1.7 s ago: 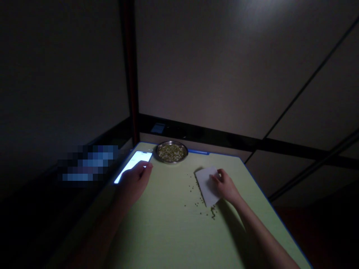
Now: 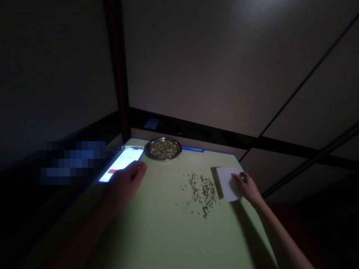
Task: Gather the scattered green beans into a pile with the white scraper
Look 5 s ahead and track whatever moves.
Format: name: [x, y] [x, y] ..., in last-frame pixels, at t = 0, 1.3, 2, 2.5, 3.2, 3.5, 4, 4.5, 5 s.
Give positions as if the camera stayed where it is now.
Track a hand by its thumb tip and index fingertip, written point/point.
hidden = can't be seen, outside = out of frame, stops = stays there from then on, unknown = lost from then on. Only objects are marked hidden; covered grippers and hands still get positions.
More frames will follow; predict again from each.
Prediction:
white plastic scraper: [229, 184] [232, 192] [229, 186] [231, 200] [237, 209] [237, 210] [240, 219] [236, 216] [231, 216]
left hand: [145, 168]/[144, 172] [148, 171]/[145, 176] [149, 171]/[145, 176] [140, 169]/[144, 168] [149, 170]/[147, 176] [150, 171]/[148, 176] [151, 171]/[150, 176] stops
right hand: [234, 175]/[235, 177] [229, 186]/[226, 185] [228, 177]/[225, 175] [229, 190]/[224, 189] [236, 194]/[234, 194] [235, 195]/[233, 194] [240, 204]/[236, 201] [236, 201]/[232, 198] [232, 203]/[227, 201]

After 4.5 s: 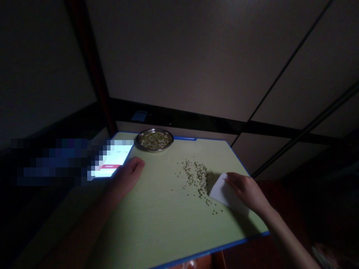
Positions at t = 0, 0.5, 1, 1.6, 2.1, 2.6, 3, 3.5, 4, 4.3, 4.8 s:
white plastic scraper: [228, 194] [224, 194] [223, 195] [214, 194] [206, 206] [206, 230] [206, 230] [238, 217] [244, 214] [241, 215] [241, 211]
right hand: [227, 181]/[224, 179] [224, 183]/[220, 182] [221, 183]/[217, 182] [215, 183]/[211, 182] [207, 194]/[203, 195] [200, 212]/[199, 217] [201, 215]/[198, 217] [245, 198]/[239, 194] [250, 203]/[247, 198] [249, 206]/[246, 201] [250, 203]/[247, 201]

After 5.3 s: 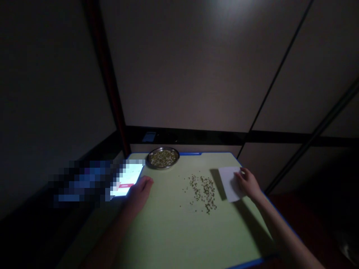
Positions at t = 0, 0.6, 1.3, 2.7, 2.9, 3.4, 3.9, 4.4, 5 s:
white plastic scraper: [232, 183] [218, 180] [231, 175] [234, 184] [241, 174] [231, 177] [234, 192] [236, 213] [238, 225]
right hand: [236, 172]/[237, 170] [222, 172]/[222, 173] [235, 166]/[236, 167] [238, 173]/[239, 176] [243, 163]/[247, 166] [230, 167]/[235, 170] [229, 180]/[233, 183] [229, 196]/[233, 200] [231, 204]/[236, 209]

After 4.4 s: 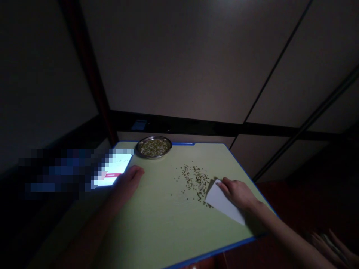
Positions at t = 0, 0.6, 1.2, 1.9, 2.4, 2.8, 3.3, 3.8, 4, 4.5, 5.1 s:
white plastic scraper: [225, 201] [227, 211] [236, 220] [226, 217] [222, 219] [223, 220] [220, 208] [205, 204] [202, 208] [203, 233] [205, 235]
right hand: [220, 185]/[224, 189] [221, 193]/[226, 197] [229, 200]/[234, 205] [221, 197]/[225, 202] [216, 199]/[220, 202] [219, 199]/[225, 202] [218, 190]/[224, 194] [200, 189]/[207, 190] [194, 194]/[200, 193] [191, 214]/[198, 211] [194, 218]/[202, 215]

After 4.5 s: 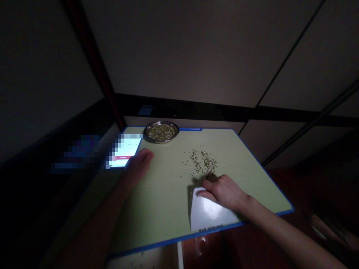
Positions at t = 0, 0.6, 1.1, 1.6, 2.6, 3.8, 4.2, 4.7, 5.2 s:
white plastic scraper: [211, 211] [213, 212] [233, 173] [228, 160] [217, 160] [196, 162] [208, 160] [209, 170] [197, 169]
scattered green beans: [203, 162] [203, 162] [203, 162] [203, 162] [203, 162] [200, 182] [203, 182] [200, 151] [194, 149]
right hand: [199, 194]/[206, 191] [203, 197]/[210, 195] [229, 161]/[234, 167] [232, 147]/[233, 152] [222, 146]/[224, 150] [202, 151]/[200, 150] [216, 149]/[214, 145] [217, 158]/[215, 154] [203, 156]/[200, 153]

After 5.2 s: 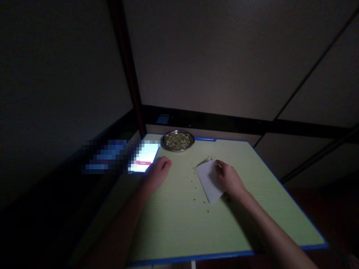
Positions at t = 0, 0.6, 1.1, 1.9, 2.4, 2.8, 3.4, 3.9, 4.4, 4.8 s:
white plastic scraper: [211, 180] [230, 180] [232, 178] [188, 151] [186, 159] [185, 173] [195, 194] [213, 217] [223, 228] [229, 188]
scattered green beans: [208, 160] [214, 163] [223, 175] stops
right hand: [217, 168]/[214, 163] [238, 169]/[235, 164] [234, 167]/[233, 164] [195, 145]/[190, 146] [184, 150]/[183, 151] [181, 163]/[181, 164] [188, 182]/[188, 182] [208, 200]/[208, 203] [218, 209]/[220, 216] [230, 174]/[229, 176]

